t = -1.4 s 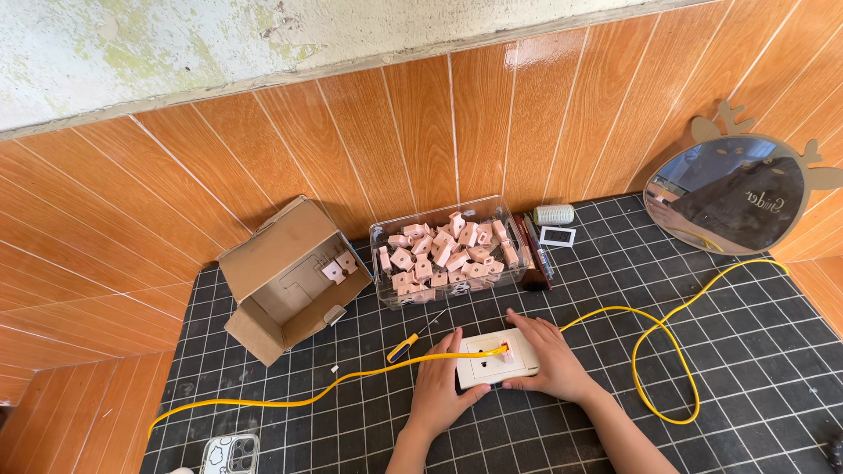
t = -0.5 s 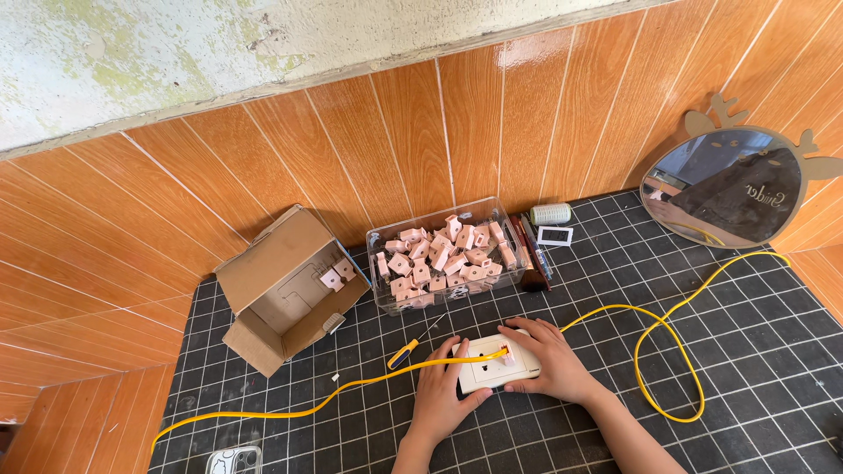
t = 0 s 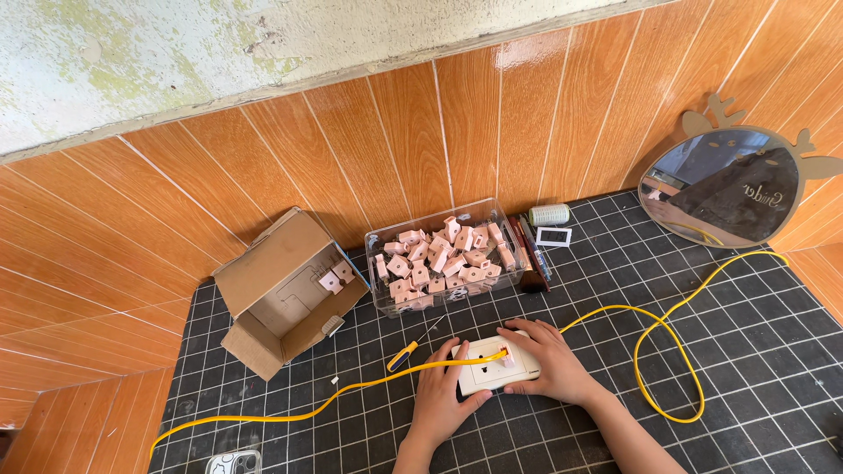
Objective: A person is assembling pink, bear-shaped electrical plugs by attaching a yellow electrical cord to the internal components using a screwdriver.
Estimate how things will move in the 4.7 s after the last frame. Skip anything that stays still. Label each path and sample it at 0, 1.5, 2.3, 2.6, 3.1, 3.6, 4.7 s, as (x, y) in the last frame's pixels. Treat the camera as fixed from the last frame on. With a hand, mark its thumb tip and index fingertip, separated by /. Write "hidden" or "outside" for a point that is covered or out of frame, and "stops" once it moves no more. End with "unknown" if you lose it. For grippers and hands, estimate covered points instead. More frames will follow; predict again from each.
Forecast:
white power socket: (497, 362) (496, 364) (495, 363) (494, 363) (514, 363) (495, 327) (492, 308)
pink plug shell: (507, 358) (507, 358) (507, 358) (507, 358) (505, 353) (487, 349) (511, 362)
left hand: (489, 391)/(467, 344) (488, 391)/(465, 344) (488, 390)/(465, 343) (487, 392)/(451, 336) (508, 359)/(504, 341) (484, 367)/(480, 349) (489, 398)/(494, 397)
right hand: (502, 392)/(498, 333) (500, 392)/(500, 324) (500, 390)/(496, 332) (500, 395)/(510, 312) (502, 390)/(500, 333) (499, 351)/(509, 303) (521, 371)/(508, 352)

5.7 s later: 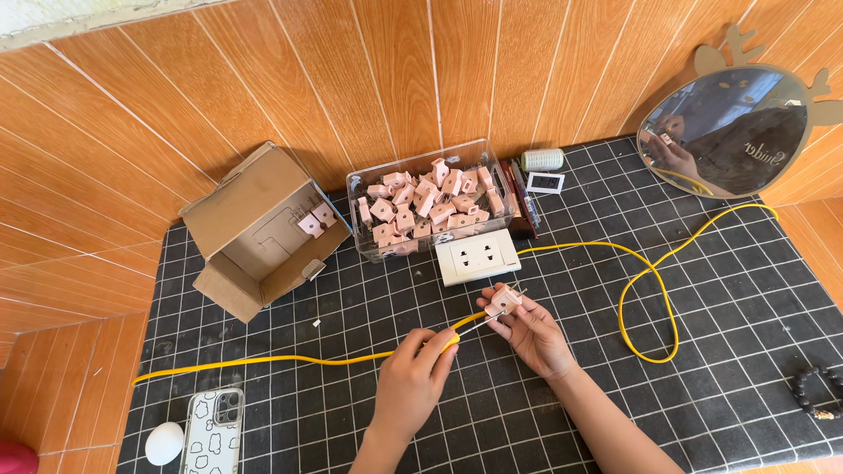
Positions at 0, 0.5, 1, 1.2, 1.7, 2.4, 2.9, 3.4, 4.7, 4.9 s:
yellow screwdriver: (453, 338) (456, 337) (451, 328) stops
left hand: (452, 348)/(452, 332) (456, 345)/(454, 332) (442, 335)/(450, 323) (443, 327)/(452, 325) (441, 313)/(453, 320) (443, 319)/(452, 313) (441, 312)/(452, 323) (456, 327)/(456, 312) (452, 330)/(454, 307) (444, 316)/(454, 320)
right hand: (515, 308)/(495, 285) (516, 311)/(494, 287) (513, 318)/(503, 295) (513, 315)/(507, 292) (515, 309)/(515, 289) (511, 314)/(511, 295) stops

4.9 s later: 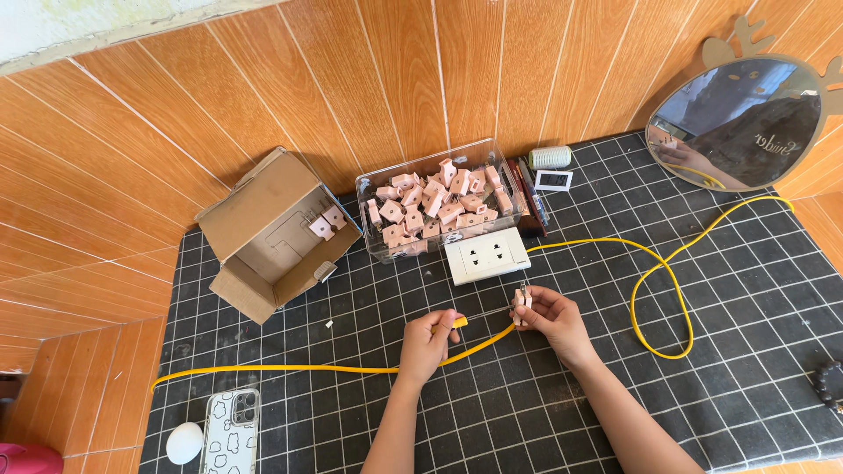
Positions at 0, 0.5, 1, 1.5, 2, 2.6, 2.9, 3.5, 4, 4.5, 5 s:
left hand: (451, 314)/(462, 317) (452, 312)/(463, 320) (455, 313)/(464, 320) (448, 315)/(455, 314) (459, 323)/(457, 308) (467, 323)/(470, 311) (465, 322)/(471, 314) (462, 322)/(469, 312) (453, 316)/(462, 314) (460, 320)/(463, 314) (464, 324)/(465, 307)
right hand: (517, 310)/(518, 294) (515, 309)/(518, 295) (514, 310)/(517, 295) (520, 304)/(520, 290) (531, 299)/(524, 276) (532, 301)/(523, 271) (530, 302)/(523, 272) (524, 306)/(524, 276) (518, 311)/(521, 283) stops

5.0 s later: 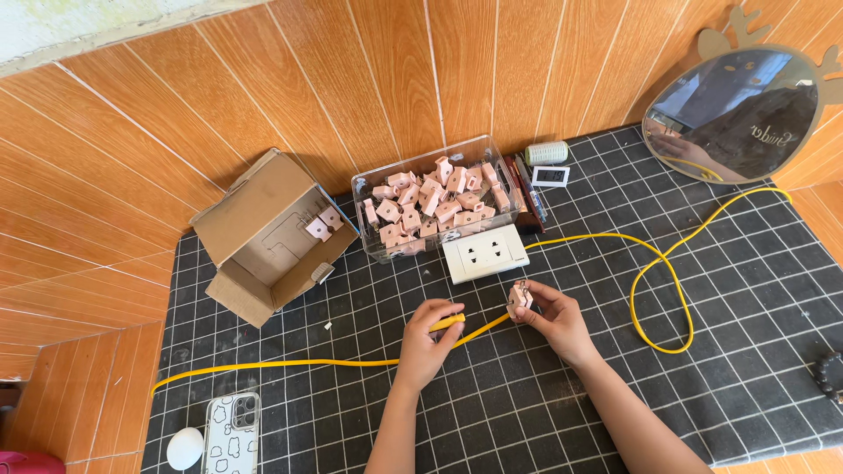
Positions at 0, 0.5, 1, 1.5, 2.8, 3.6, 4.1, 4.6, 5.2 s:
yellow screwdriver: (456, 319) (456, 320) (457, 319) (472, 343) (472, 339) stops
pink plug shell: (518, 300) (518, 302) (524, 303) (534, 292) (581, 270) (581, 270) (581, 270) (579, 270) (597, 261)
pink plug shell half: (527, 299) (528, 299) (536, 303) (538, 316) (609, 290) (616, 291) stops
left hand: (462, 323)/(462, 305) (461, 324)/(465, 309) (454, 316)/(461, 309) (477, 348)/(479, 339) stops
right hand: (516, 309)/(519, 283) (518, 309)/(522, 283) (513, 306)/(519, 288) (537, 288)/(541, 287) (592, 291)/(594, 273) (548, 331)/(550, 329) (540, 319)/(539, 316) (559, 289)/(566, 250) (609, 268)/(601, 255)

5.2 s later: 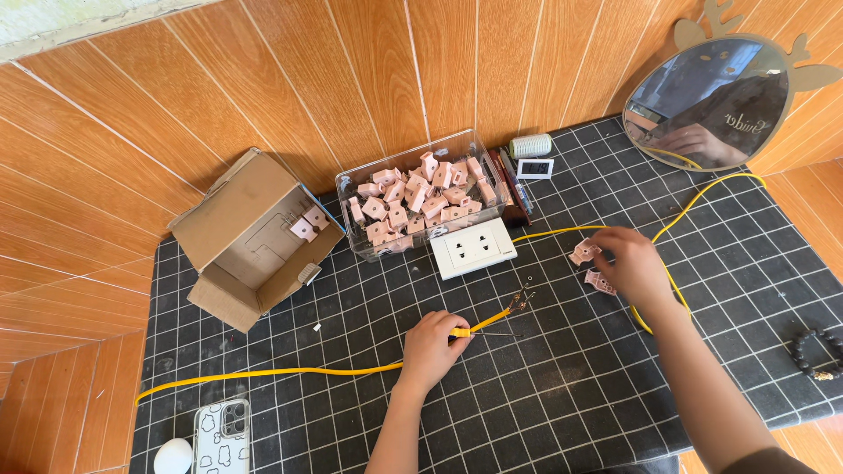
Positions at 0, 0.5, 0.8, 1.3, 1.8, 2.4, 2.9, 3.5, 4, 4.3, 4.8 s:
yellow screwdriver: (462, 332) (463, 332) (463, 331) (462, 333) (462, 335) (464, 331) (454, 312) stops
left hand: (466, 341)/(468, 331) (466, 341)/(469, 330) (466, 340)/(468, 330) (471, 337)/(468, 335) (470, 337)/(467, 335) (466, 339)/(468, 330) (458, 320)/(456, 306) (454, 318)/(456, 309) (445, 310)/(453, 310) (457, 320)/(461, 308) (456, 313)/(463, 307)
right hand: (596, 258)/(588, 246) (572, 276)/(573, 273) (541, 280)/(538, 277) (526, 298)/(511, 284) (522, 305)/(511, 294) (515, 300)/(508, 293) (519, 287)/(510, 283) (520, 290)/(512, 286) (511, 300)/(508, 295) (514, 295)/(510, 290) (514, 293)/(511, 289)

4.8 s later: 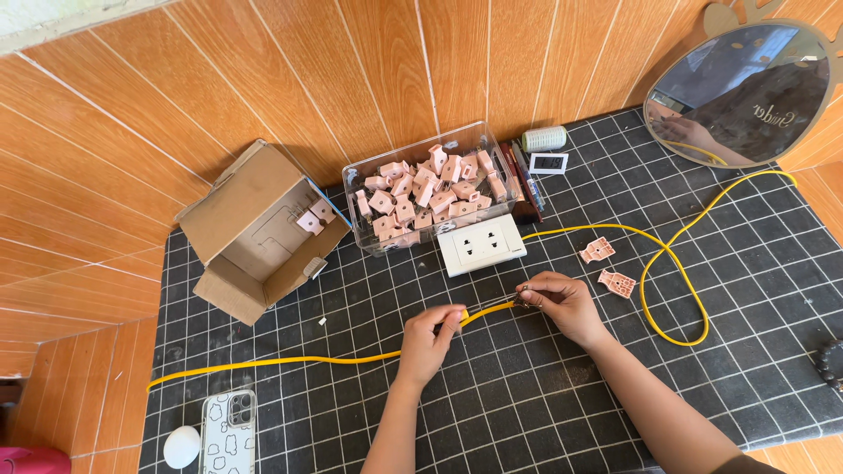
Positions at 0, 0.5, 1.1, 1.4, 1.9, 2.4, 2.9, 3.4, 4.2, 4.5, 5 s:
yellow screwdriver: (461, 315) (460, 315) (470, 323) (471, 325) (470, 325) (472, 330) (463, 321) (463, 321) (454, 318) stops
metal plug prong: (520, 292) (518, 293) (519, 302) (520, 303) (520, 307) (519, 288) (501, 285) stops
left hand: (460, 312)/(467, 306) (452, 310)/(461, 313) (472, 325)/(474, 312) (474, 328)/(475, 315) (473, 328)/(473, 314) (475, 334)/(479, 320) (467, 325)/(467, 311) (469, 325)/(468, 310) (458, 318)/(460, 310) (457, 321)/(460, 309) (462, 324)/(461, 304)

